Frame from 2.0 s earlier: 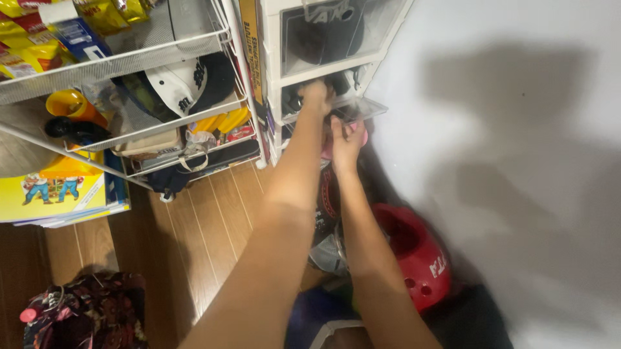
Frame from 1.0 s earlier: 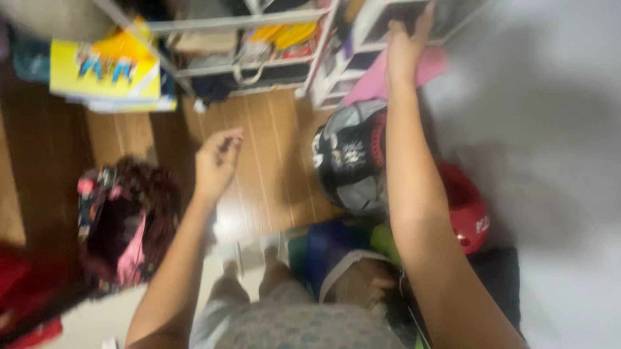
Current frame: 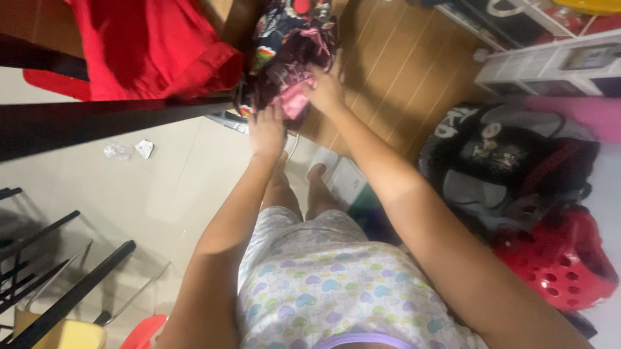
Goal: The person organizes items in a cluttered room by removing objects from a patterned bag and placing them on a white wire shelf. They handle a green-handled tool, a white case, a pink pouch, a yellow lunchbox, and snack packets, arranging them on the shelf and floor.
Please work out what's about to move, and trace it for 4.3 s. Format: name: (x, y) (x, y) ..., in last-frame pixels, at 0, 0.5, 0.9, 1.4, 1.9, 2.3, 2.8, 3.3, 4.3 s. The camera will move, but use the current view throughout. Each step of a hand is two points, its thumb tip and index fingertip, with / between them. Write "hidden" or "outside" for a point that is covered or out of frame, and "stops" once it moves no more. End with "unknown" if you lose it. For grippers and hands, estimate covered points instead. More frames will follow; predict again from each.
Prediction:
white charger with coiled cable: hidden hidden hidden (289, 79) (310, 83) (354, 123) (376, 169) (412, 253) (431, 285)
left hand: (279, 121)/(276, 99) (288, 80)/(287, 64) (291, 70)/(290, 70) (269, 48)/(295, 61) (314, 82)/(329, 79) (378, 167)/(386, 120) (389, 218)/(419, 194) (415, 267)/(450, 260) (320, 130)/(330, 122)
right hand: (304, 88)/(312, 63) (308, 94)/(331, 49) (309, 97)/(330, 59) (310, 95)/(331, 51) (336, 126)/(332, 98) (408, 149)/(381, 134) (412, 199)/(395, 187) (436, 295)/(437, 284) (462, 268)/(495, 283)

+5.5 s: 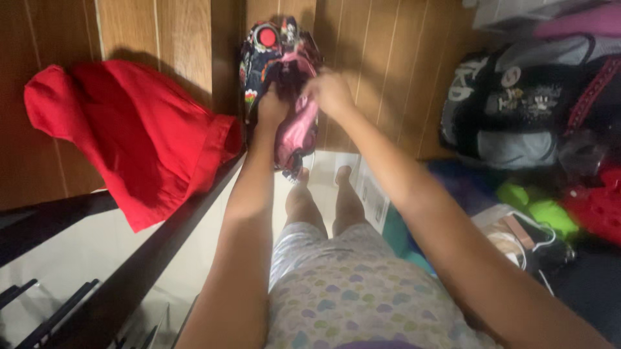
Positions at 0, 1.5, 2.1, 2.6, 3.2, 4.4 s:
small pink camera: hidden (392, 179) (507, 298) (534, 291) (524, 289) (523, 305)
left hand: (284, 93)/(276, 81) (380, 207)/(395, 126) (475, 309)/(526, 279) (491, 316)/(517, 302) (469, 266)/(485, 245) (290, 160)/(294, 142)
right hand: (311, 94)/(302, 79) (404, 195)/(392, 195) (487, 287)/(494, 274) (511, 281)/(529, 292) (506, 279)/(528, 283) (298, 123)/(291, 108)

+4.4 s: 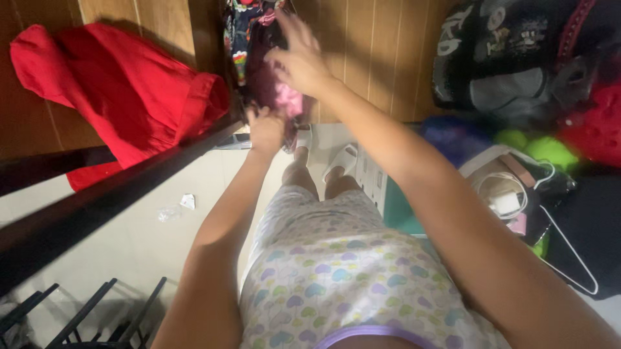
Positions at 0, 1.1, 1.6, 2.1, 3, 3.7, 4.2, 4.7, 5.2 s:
dark floral bag with pink lining: (267, 68) (288, 62) (272, 92) (283, 100) (282, 97) (331, 75) (372, 77) (385, 89) (378, 101)
white and green bottle with red cap: hidden (314, 43) (253, 60) (142, 13) (139, 22) stops
left hand: (281, 124)/(283, 105) (308, 116)/(288, 83) (244, 79)/(234, 45) (249, 87)/(234, 67) (258, 120)/(261, 99) (282, 118)/(275, 90) (339, 157)/(324, 136) (365, 132)/(368, 124) (378, 149)/(387, 126)
right hand: (281, 76)/(272, 61) (318, 78)/(316, 75) (276, 83)/(278, 84) (129, 0)/outside (279, 79)/(275, 67) (387, 100)/(382, 71) (465, 42)/(455, 36) (484, 64)/(475, 46) (488, 83)/(502, 63)

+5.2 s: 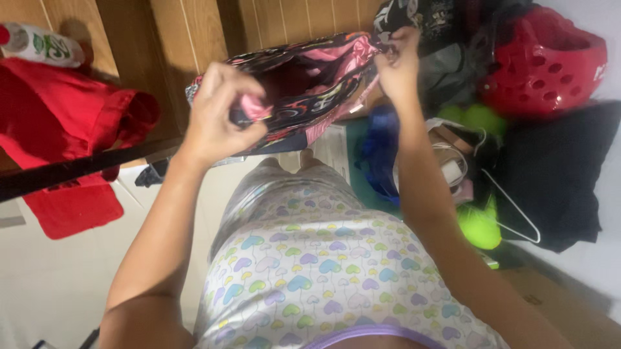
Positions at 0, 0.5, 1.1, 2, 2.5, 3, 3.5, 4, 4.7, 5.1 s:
dark floral bag with pink lining: (296, 92) (296, 95) (325, 98) (342, 90) (310, 89) (317, 111) (319, 107) (342, 88) (360, 55) (366, 78)
left hand: (259, 122)/(253, 96) (245, 100)/(248, 88) (310, 110)/(300, 113) (284, 94)/(286, 104) (290, 103)/(297, 107) (302, 94)/(302, 106) (325, 86)/(320, 94) (255, 64)/(247, 62) (308, 91)/(296, 36) (325, 71)/(324, 79)
right hand: (381, 56)/(385, 36) (345, 92)/(346, 83) (321, 110)/(326, 96) (295, 106)/(309, 93) (303, 103)/(309, 100) (312, 86)/(322, 90) (345, 81)/(350, 83) (419, 38)/(410, 49) outside outside

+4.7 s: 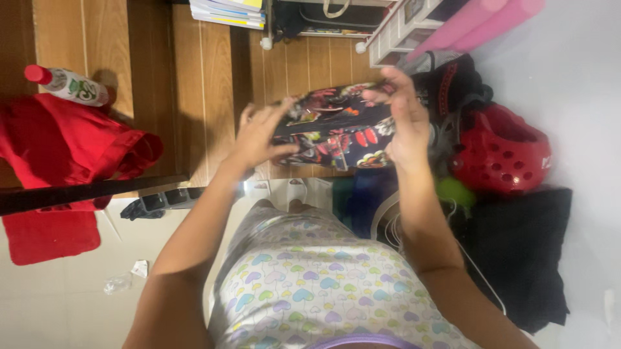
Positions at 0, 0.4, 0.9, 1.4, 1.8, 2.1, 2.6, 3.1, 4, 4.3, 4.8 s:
dark floral bag with pink lining: (335, 128) (341, 146) (349, 141) (346, 170) (362, 187) (387, 230) outside (420, 346) (388, 304) (397, 304) (400, 305)
left hand: (293, 150)/(287, 107) (309, 135)/(308, 141) (338, 145)/(347, 135) (348, 161)/(356, 146) (360, 178)/(366, 160) (384, 254)/(397, 238) outside outside (412, 317)/(417, 298) (431, 302)/(431, 304) (425, 319)/(429, 301)
right hand: (400, 98)/(386, 72) (436, 79)/(448, 60) (350, 148)/(365, 138) (376, 184)/(385, 181) (362, 242)/(368, 222) (387, 261)/(398, 247) outside/(361, 337) outside (344, 315)/(360, 323) (360, 321)/(371, 322) (357, 309)/(379, 318)

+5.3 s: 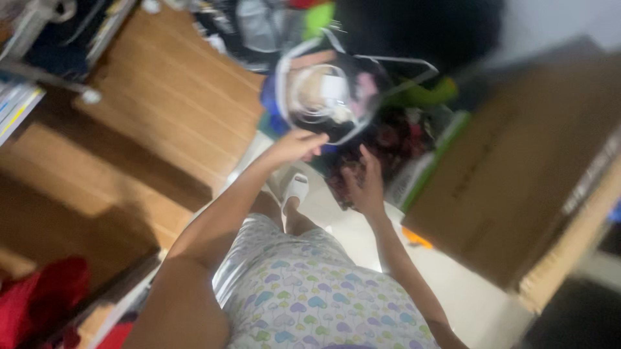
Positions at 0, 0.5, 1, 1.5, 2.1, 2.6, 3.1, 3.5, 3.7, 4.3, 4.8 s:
flat dark gray case: hidden hidden hidden hidden hidden hidden hidden hidden hidden outside (82, 160)
left hand: (324, 138)/(319, 151) (111, 143)/(108, 136) (56, 140)/(53, 134) (101, 113)/(102, 109) (128, 127)/(125, 122) (122, 110)/(121, 106) (113, 106)/(113, 103) (108, 104)/(108, 101) (105, 109)/(105, 106) (88, 106)/(93, 103) (76, 188)/(99, 179)
right hand: (346, 171)/(362, 149) (189, 129)/(181, 118) (99, 104)/(86, 90) outside outside outside outside outside outside outside (100, 111)/(94, 98)

